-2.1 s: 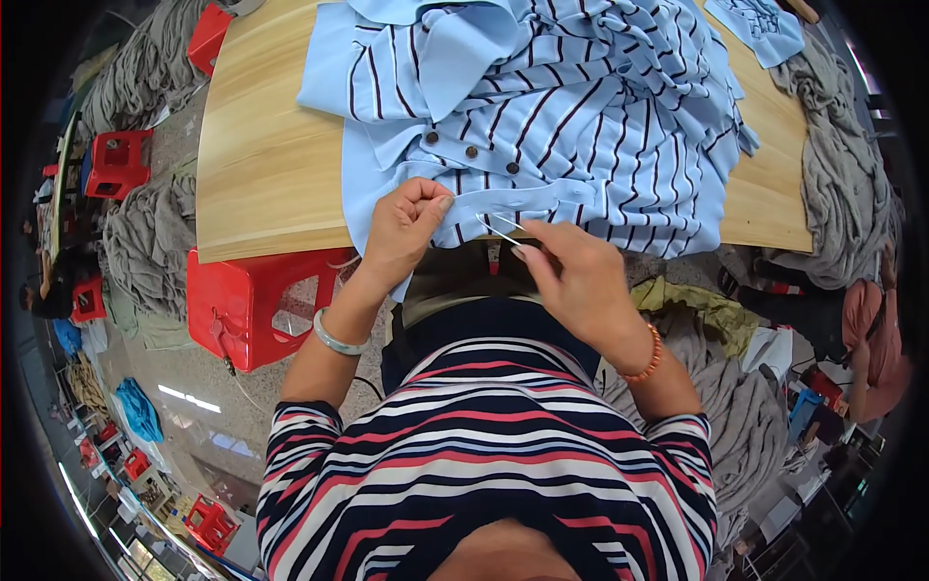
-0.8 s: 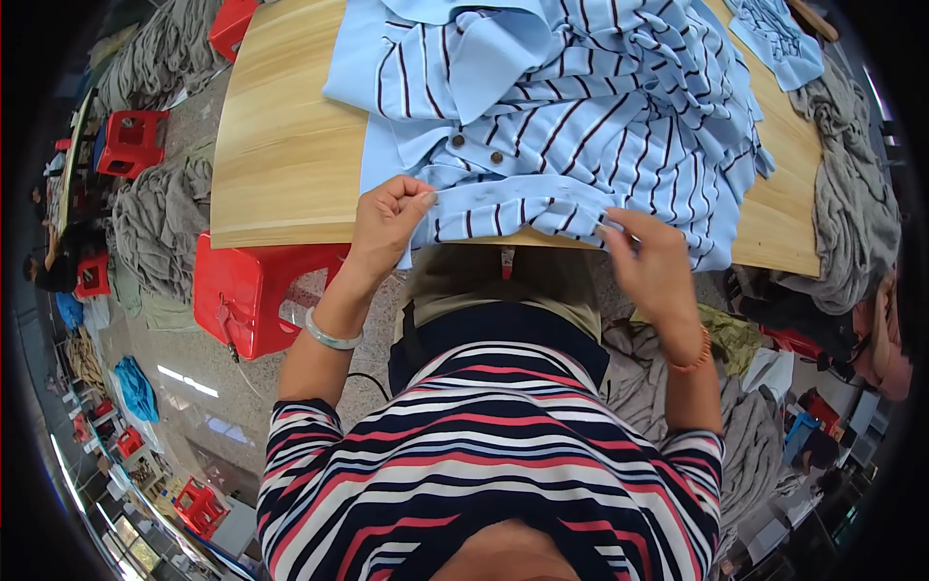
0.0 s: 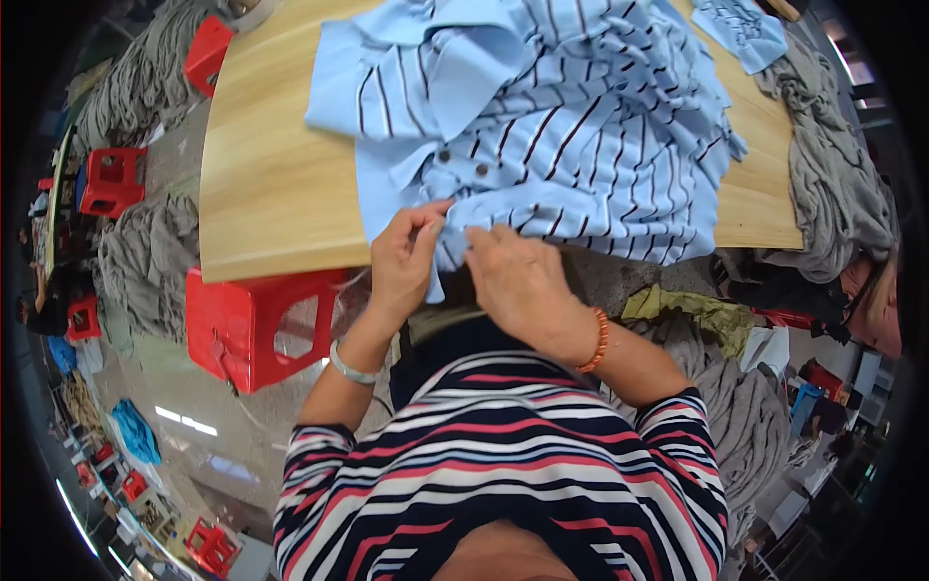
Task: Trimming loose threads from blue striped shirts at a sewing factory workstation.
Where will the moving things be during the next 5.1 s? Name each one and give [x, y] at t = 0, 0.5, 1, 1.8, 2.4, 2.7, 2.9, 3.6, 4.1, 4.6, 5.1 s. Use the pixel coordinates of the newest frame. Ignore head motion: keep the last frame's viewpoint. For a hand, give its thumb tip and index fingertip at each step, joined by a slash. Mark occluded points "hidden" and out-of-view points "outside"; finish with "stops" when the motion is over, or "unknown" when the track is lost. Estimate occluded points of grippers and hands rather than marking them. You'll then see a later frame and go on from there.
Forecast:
light blue striped shirt: [566, 160] [533, 138] [521, 125] [513, 197] stops
light blue striped shirt: [740, 29] [740, 29] [740, 29] outside outside [731, 7] [654, 16] [563, 20] [608, 11] [572, 24] [638, 106]
metal wire loop tool: [459, 237] [540, 219] [616, 204] [748, 56] hidden outside [734, 2] [638, 34] hidden hidden hidden
left hand: [437, 220]/[439, 217] [422, 227]/[428, 223] [363, 165]/[368, 165] [576, 140]/[589, 100] [634, 98]/[620, 9] [702, 34]/outside outside [459, 84]/[453, 29] [471, 103]/[478, 44] [504, 75]/[518, 63] [383, 220]/[399, 212]
right hand: [472, 258]/[477, 244] [441, 249]/[444, 241] [637, 205]/[642, 207] [717, 44]/[730, 49] outside unknown

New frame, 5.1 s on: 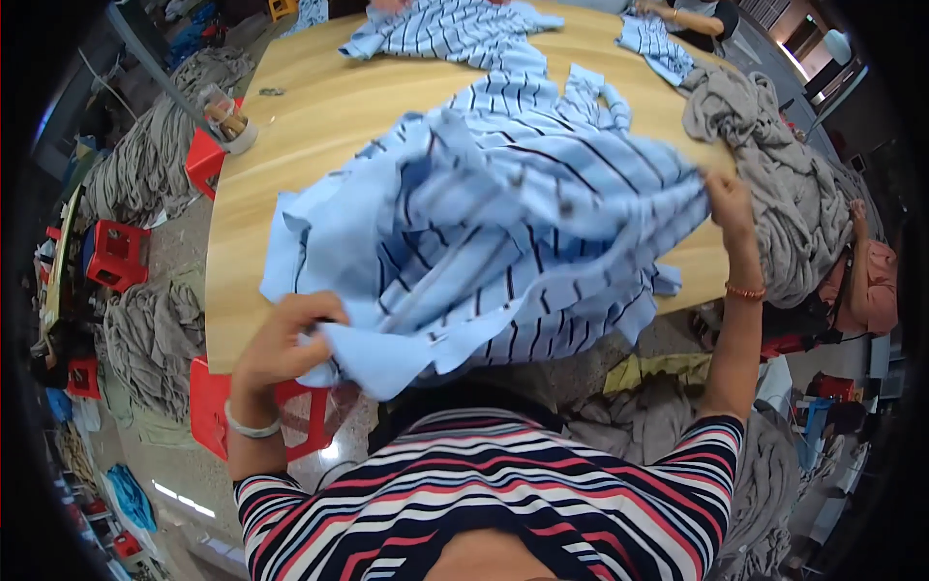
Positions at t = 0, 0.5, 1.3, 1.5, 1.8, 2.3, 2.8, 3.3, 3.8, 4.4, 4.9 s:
light blue striped shirt: [493, 232] [518, 262] [498, 220] [501, 216] [506, 210] [506, 209] [492, 228] [486, 238] stops
metal wire loop tool: hidden [637, 258] [540, 253] [524, 245] [514, 244] [480, 256] [529, 302] [493, 304] [488, 314] [479, 307] [460, 309]
left hand: [332, 337]/[345, 330] [469, 260]/[407, 190] [500, 239]/[495, 228] [492, 241]/[489, 240] [490, 244]/[487, 243] [474, 266]/[472, 265] [480, 306]/[475, 281] [465, 311]/[462, 302] [455, 320]/[456, 305] [459, 302]/[458, 292] [451, 316]/[447, 299]
right hand: [697, 173]/[692, 186] [644, 268]/[648, 253] [558, 272]/[559, 247] [541, 266]/[540, 240] [533, 266]/[530, 237] [501, 271]/[489, 244] [558, 321]/[553, 295] [517, 324]/[510, 296] [515, 330]/[506, 305] [504, 321]/[497, 298] [484, 324]/[477, 301]

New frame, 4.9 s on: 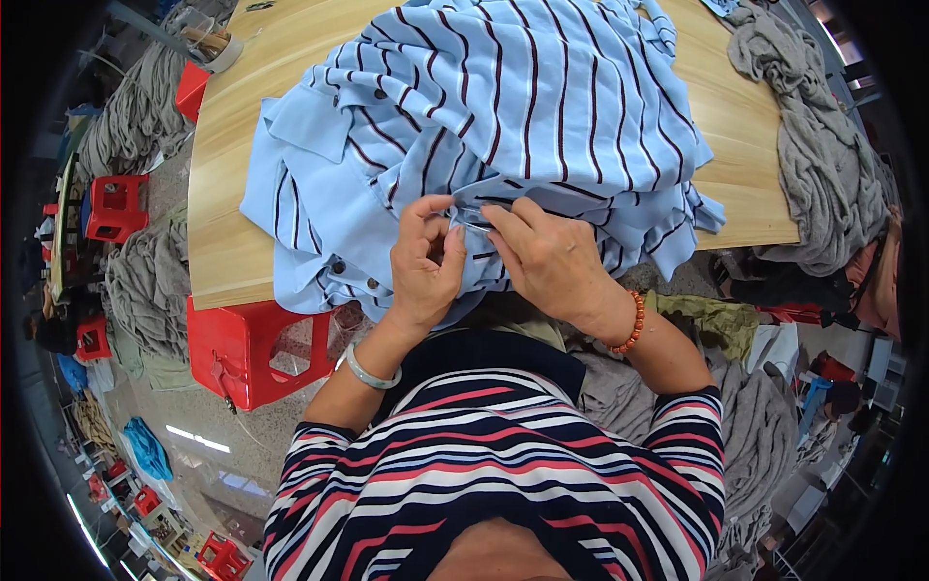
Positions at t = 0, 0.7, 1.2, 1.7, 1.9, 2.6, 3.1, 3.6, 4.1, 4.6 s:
light blue striped shirt: [508, 138] [506, 145] [502, 154] [501, 154] [500, 153] [493, 141] [477, 149] [467, 147] [471, 147] [455, 147]
metal wire loop tool: [470, 221] [467, 222] [508, 257] [486, 265] [479, 269] [464, 193] [523, 231] [434, 251] [422, 217] [545, 252]
left hand: [460, 229]/[455, 208] [449, 211]/[446, 205] [461, 262]/[456, 240] [459, 256]/[458, 251] [460, 267]/[457, 258] [454, 250]/[451, 231] [395, 232]/[404, 224] [411, 246]/[408, 240] [420, 260]/[411, 246] [375, 235]/[384, 236]
right hand: [499, 239]/[491, 212] [488, 242]/[484, 217] [544, 277]/[536, 247] [515, 287]/[505, 256] [505, 288]/[494, 257] [508, 216]/[506, 189] [565, 246]/[552, 218] [469, 273]/[456, 240] [456, 235]/[451, 210] [567, 280]/[553, 253]

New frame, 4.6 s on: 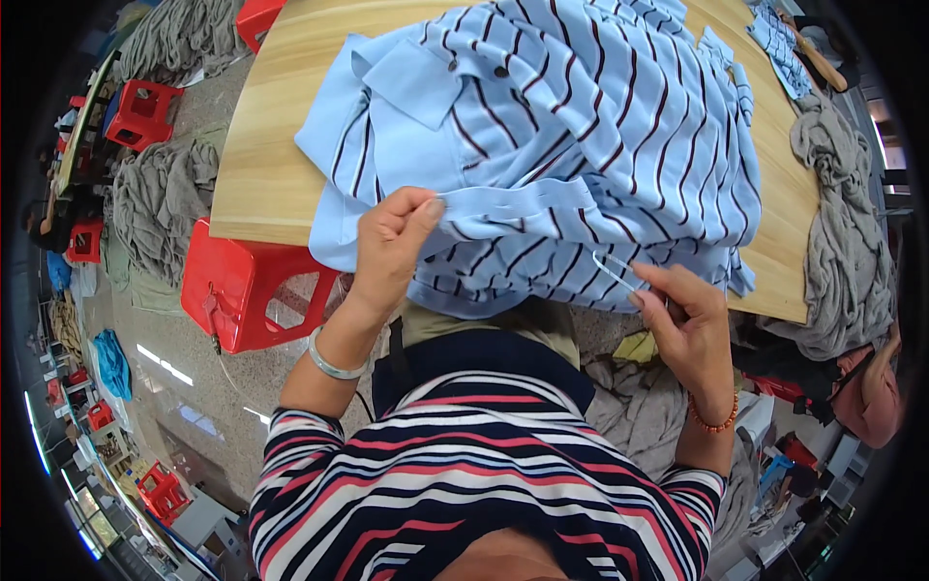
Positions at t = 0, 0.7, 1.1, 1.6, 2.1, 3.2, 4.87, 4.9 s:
light blue striped shirt: [559, 145] [576, 145] [568, 134] [571, 121] [571, 112] [582, 126] [593, 129] [593, 128]
metal wire loop tool: [617, 272] [488, 244] [497, 208] [519, 192] [486, 150] [494, 171] [504, 181] [506, 183]
left hand: [451, 205]/[458, 209] [466, 243]/[463, 232] [441, 159]/[470, 164] [430, 60]/[443, 70] [443, 137]/[445, 119] [496, 209]/[495, 182] [460, 160]/[463, 149] [460, 163]/[463, 153]
right hand: [630, 303]/[626, 275] [505, 264]/[504, 233] [528, 225]/[531, 195] [539, 210]/[546, 174] [514, 182]/[518, 145] [530, 222]/[534, 182] [539, 213]/[531, 177] [543, 212]/[531, 181]

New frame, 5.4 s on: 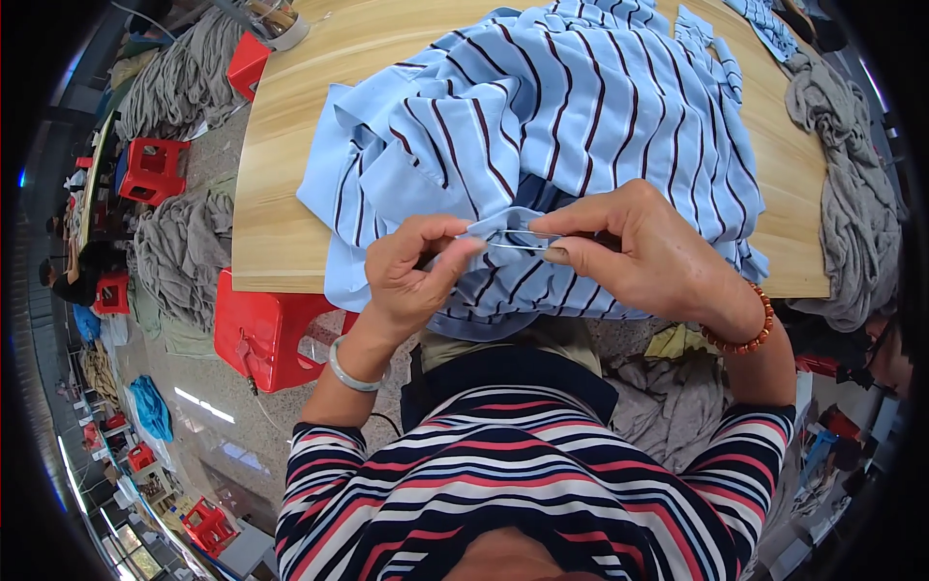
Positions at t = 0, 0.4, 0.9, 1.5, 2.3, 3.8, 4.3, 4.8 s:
light blue striped shirt: [566, 153] [565, 155] [570, 160] [564, 157] [571, 169] stops
metal wire loop tool: [518, 240] [509, 236] [509, 243] [508, 239] [518, 277] [506, 263] [501, 272] [516, 267]
left hand: [472, 243]/[466, 226] [471, 244]/[478, 217] [465, 248]/[465, 240] [464, 234]/[460, 226] [486, 262]/[488, 255] [469, 238]/[464, 241] [463, 250]/[457, 249] [473, 270]/[477, 264]
right hand: [568, 246]/[543, 227] [559, 246]/[534, 225] [561, 264]/[536, 233] [550, 267]/[531, 233] [546, 298]/[537, 273] [544, 287]/[533, 258] [531, 291]/[514, 270] [548, 287]/[532, 265]

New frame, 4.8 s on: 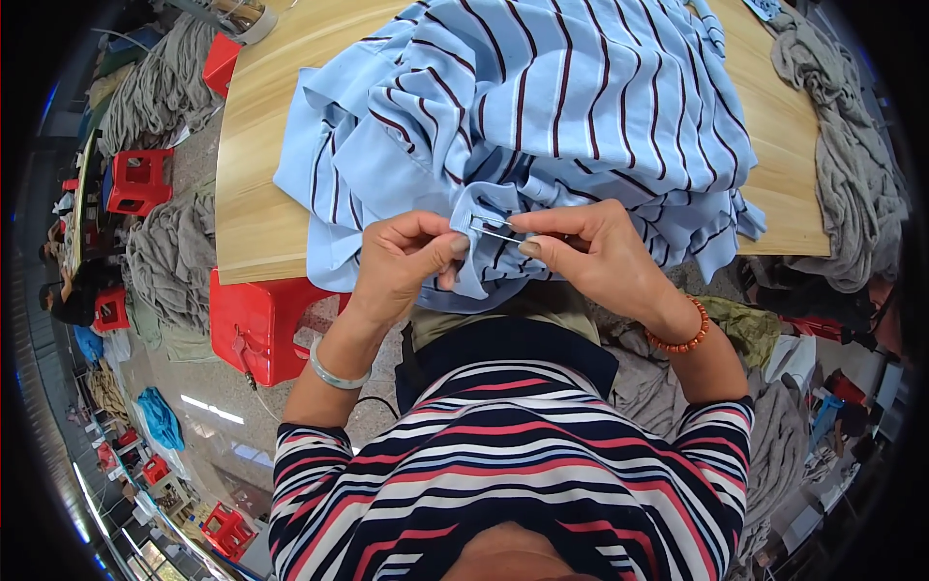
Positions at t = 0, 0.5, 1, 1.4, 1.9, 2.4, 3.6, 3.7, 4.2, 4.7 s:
light blue striped shirt: [549, 131] [548, 133] [549, 134] [550, 134] [541, 132] [542, 127] [564, 94] [554, 86] [555, 98] [514, 49]
metal wire loop tool: [498, 229] [496, 227] [485, 228] [485, 232] [491, 233] [487, 228] [617, 131] [635, 123] [703, 98] [387, 123]
left hand: [453, 236]/[457, 230] [460, 229]/[453, 213] [444, 221]/[438, 213] [438, 216]/[435, 209] [441, 208]/[438, 204] [441, 210]/[439, 204] [420, 223]/[415, 189] [385, 226]/[388, 204] [340, 190]/[342, 166] [413, 142]/[464, 114]
right hand: [532, 247]/[514, 226] [530, 246]/[513, 223] [525, 248]/[509, 221] [530, 249]/[509, 222] [529, 261]/[511, 221] [531, 243]/[510, 213] [635, 149]/[638, 123] [718, 143]/[721, 128] [724, 124]/[733, 96] [457, 167]/[404, 110]

